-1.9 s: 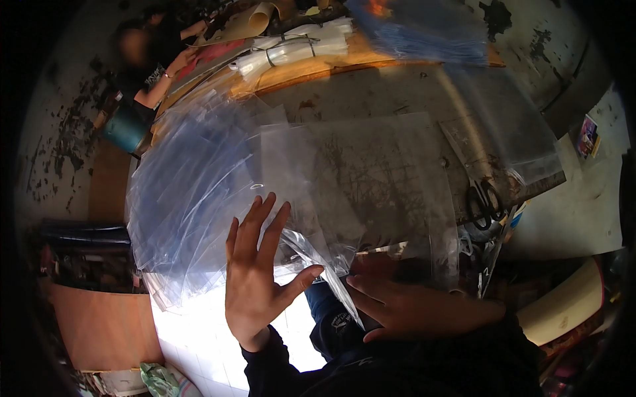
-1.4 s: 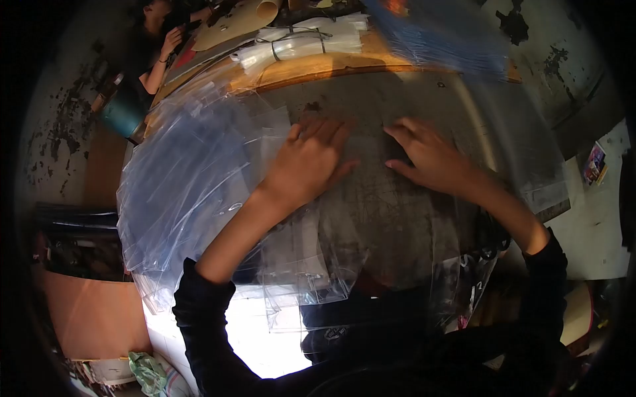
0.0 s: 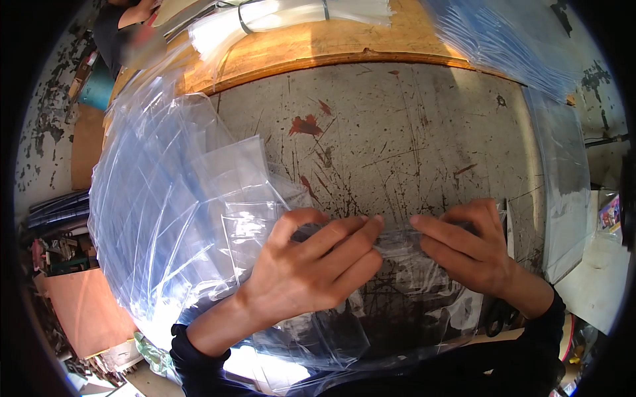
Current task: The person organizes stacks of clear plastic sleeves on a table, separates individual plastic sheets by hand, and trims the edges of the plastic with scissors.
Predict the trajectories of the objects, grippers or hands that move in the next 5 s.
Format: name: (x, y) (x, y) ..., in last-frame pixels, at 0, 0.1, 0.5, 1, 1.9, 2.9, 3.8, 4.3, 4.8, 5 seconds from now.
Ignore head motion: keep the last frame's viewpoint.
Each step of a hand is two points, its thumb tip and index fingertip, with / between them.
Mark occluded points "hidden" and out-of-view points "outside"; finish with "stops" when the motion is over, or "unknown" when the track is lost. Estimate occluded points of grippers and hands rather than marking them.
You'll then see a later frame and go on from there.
clear plastic sleeve: (373, 303) (373, 303) (366, 314) (409, 308) (563, 190) stops
clear plastic sleeve: hidden hidden hidden hidden hidden (158, 249) (361, 263) (316, 285) (333, 252) (326, 259)
left hand: (356, 253)/(347, 264) (356, 255)/(347, 267) (341, 230)/(350, 225) (278, 205)/(272, 188) (215, 253)/(183, 163) (166, 265)/(141, 233) (427, 353)/(429, 333) (351, 366)/(357, 351) (343, 369)/(345, 355) (333, 363)/(334, 357)
right hand: (432, 251)/(428, 243) (432, 252)/(426, 245) (432, 240)/(424, 222) (511, 284)/(531, 212) (557, 211)/(569, 187) (452, 305)/(476, 280) (462, 299)/(484, 281) (451, 293)/(468, 275) (456, 287)/(462, 284) (456, 288)/(458, 288)

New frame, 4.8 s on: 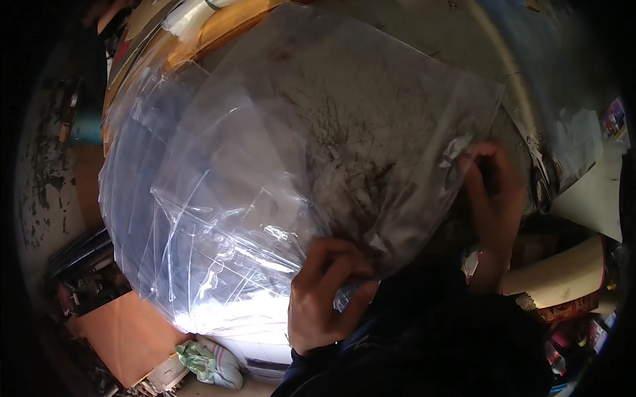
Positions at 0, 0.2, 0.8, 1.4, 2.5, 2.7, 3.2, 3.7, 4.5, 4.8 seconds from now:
clear plastic sleeve: (323, 144) (313, 159) (324, 147) (330, 143) (420, 136) (415, 130) (391, 151) (420, 131) (406, 183) (412, 188)
left hand: (368, 285)/(366, 267) (355, 279)/(355, 272) (341, 272)/(354, 258) (370, 308)/(390, 289) (318, 235)/(272, 202) (341, 260)/(299, 228) (343, 258)/(326, 249) (369, 272)/(378, 258) (382, 289)/(350, 275) (347, 281)/(340, 277)
right hand: (463, 161)/(468, 156) (464, 162)/(466, 160) (467, 160)/(489, 128) (472, 151)/(477, 127) (536, 126)/(532, 105) (541, 119)/(536, 99) (531, 141)/(539, 104) (450, 228)/(445, 165) (442, 218)/(443, 166) (412, 296)/(410, 264)

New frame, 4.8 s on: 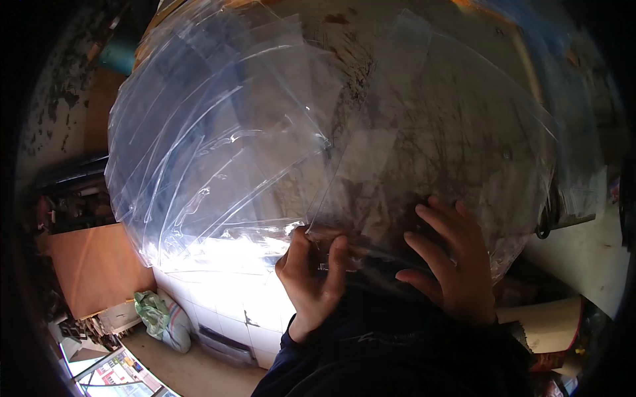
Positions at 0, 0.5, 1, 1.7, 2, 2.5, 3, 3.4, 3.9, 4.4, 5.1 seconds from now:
clear plastic sleeve: (432, 154) (439, 151) (612, 141) (581, 130) (587, 144) stops
clear plastic sleeve: hidden hidden hidden hidden (187, 108) (308, 118) (374, 164) (406, 217) (423, 216) (429, 218) (449, 178)
left hand: (342, 239)/(336, 234) (327, 283)/(319, 225) (296, 206)/(276, 172) (186, 180)/(164, 155) (166, 175)/(159, 156) (401, 251)/(413, 239) (330, 255)/(292, 224) (306, 259)/(277, 222) (307, 259)/(290, 235) (315, 254)/(295, 225) (321, 278)/(279, 217)
right hand: (403, 276)/(411, 238) (392, 289)/(404, 261) (620, 229)/(621, 198) (584, 206)/(582, 195) (591, 217)/(586, 189) (571, 236)/(573, 209) (493, 232)/(508, 200) (505, 263)/(514, 246) (524, 173)/(535, 136) (542, 173)/(545, 162) (560, 149)/(557, 146)

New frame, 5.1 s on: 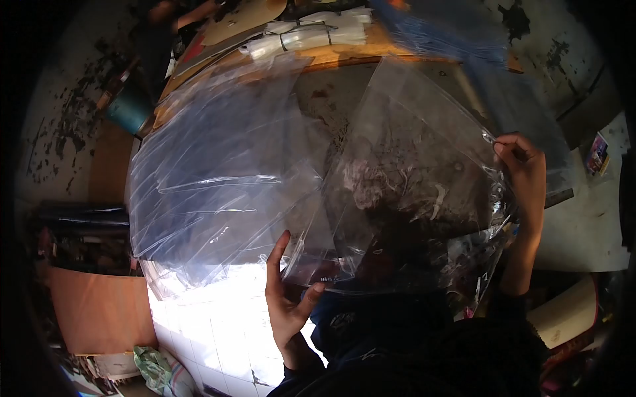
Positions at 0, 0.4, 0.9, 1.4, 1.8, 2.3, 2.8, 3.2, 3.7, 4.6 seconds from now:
clear plastic sleeve: (407, 189) (411, 183) (412, 187) (413, 181) (418, 183) (427, 181) (439, 175) (444, 175) (435, 174) (340, 153)
left hand: (328, 280)/(293, 235) (380, 267)/(360, 221) (371, 263)/(353, 241) (357, 239)/(348, 219) (365, 237)/(355, 218) (401, 273)/(405, 245) (424, 278)/(425, 237) (427, 276)/(432, 254) (382, 281)/(345, 256) (387, 242)/(407, 209)
right hand: (498, 144)/(496, 144) (507, 143)/(502, 146) (506, 145)/(502, 145) (377, 333)/(391, 299) (382, 298)/(397, 279) (408, 285)/(415, 268) (439, 259)/(438, 260) (441, 249)/(435, 255) (393, 270)/(385, 261) (420, 229)/(418, 235)

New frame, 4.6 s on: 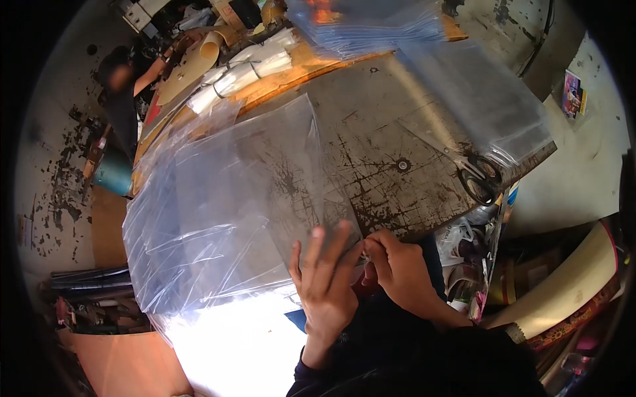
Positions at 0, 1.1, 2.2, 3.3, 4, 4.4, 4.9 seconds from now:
clear plastic sleeve: (263, 194) (268, 194) (267, 201) (277, 211) (277, 213) stops
black-handled scissors: (462, 166) (462, 179) (434, 215) (412, 262) (404, 260) stops
left hand: (331, 265)/(337, 232) (369, 260)/(372, 239) (375, 272)/(386, 253) (389, 280)/(395, 261) stops
right hand: (366, 245)/(368, 250) (475, 211)/(472, 175) (437, 287)/(439, 227) (400, 319)/(422, 275) (406, 320)/(414, 279) stops

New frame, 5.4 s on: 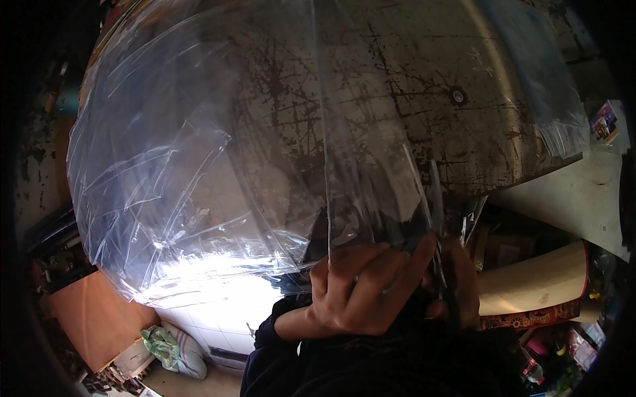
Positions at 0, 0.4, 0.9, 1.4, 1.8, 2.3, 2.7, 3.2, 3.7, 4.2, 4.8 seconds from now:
clear plastic sleeve: (250, 134) (249, 137) (247, 144) (244, 140) (223, 137) (222, 150) (225, 150) (229, 148) (230, 148) (226, 138) (237, 134)
black-handled scissors: (437, 236) (436, 235) (434, 240) (440, 232) (512, 142) (503, 143) (503, 143) (503, 143) (503, 143) (507, 147) (486, 256)
left hand: (409, 256)/(424, 245) (409, 256)/(424, 244) (418, 266)/(423, 248) (401, 255)/(417, 245) (375, 267)/(384, 253) (380, 270)/(388, 265) (377, 280)/(390, 272) (375, 293)/(391, 280) (388, 286)/(402, 271) (397, 315)/(380, 266) (415, 196)/(412, 183)
right hand: (421, 320)/(428, 252) (416, 317)/(425, 253) (422, 319)/(427, 250) (421, 298)/(442, 243) (511, 182)/(529, 148) (460, 242)/(449, 221) (419, 263)/(417, 246) (482, 152)/(487, 139) (414, 250)/(418, 235) (510, 185)/(522, 150) (450, 294)/(463, 251)

